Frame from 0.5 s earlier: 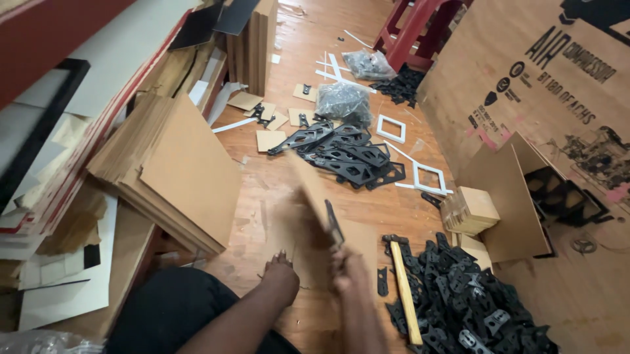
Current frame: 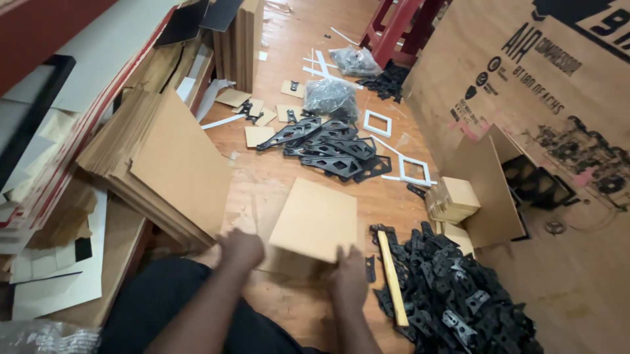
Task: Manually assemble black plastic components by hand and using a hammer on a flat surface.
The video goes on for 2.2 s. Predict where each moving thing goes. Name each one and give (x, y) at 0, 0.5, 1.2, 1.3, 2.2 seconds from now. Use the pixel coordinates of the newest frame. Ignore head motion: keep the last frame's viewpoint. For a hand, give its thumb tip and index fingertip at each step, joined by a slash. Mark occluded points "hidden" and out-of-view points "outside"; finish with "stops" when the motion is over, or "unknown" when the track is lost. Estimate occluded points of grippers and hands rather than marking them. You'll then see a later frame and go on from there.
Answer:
wooden-handled hammer: (391, 273) (385, 256) (319, 215) (320, 226) (321, 235)
left hand: (256, 251)/(255, 248) (286, 265)/(298, 239) (287, 265)/(298, 248) stops
right hand: (342, 253)/(346, 247) (382, 277)/(395, 270) (327, 235)/(333, 235) (325, 249)/(329, 255) (328, 252)/(334, 257)

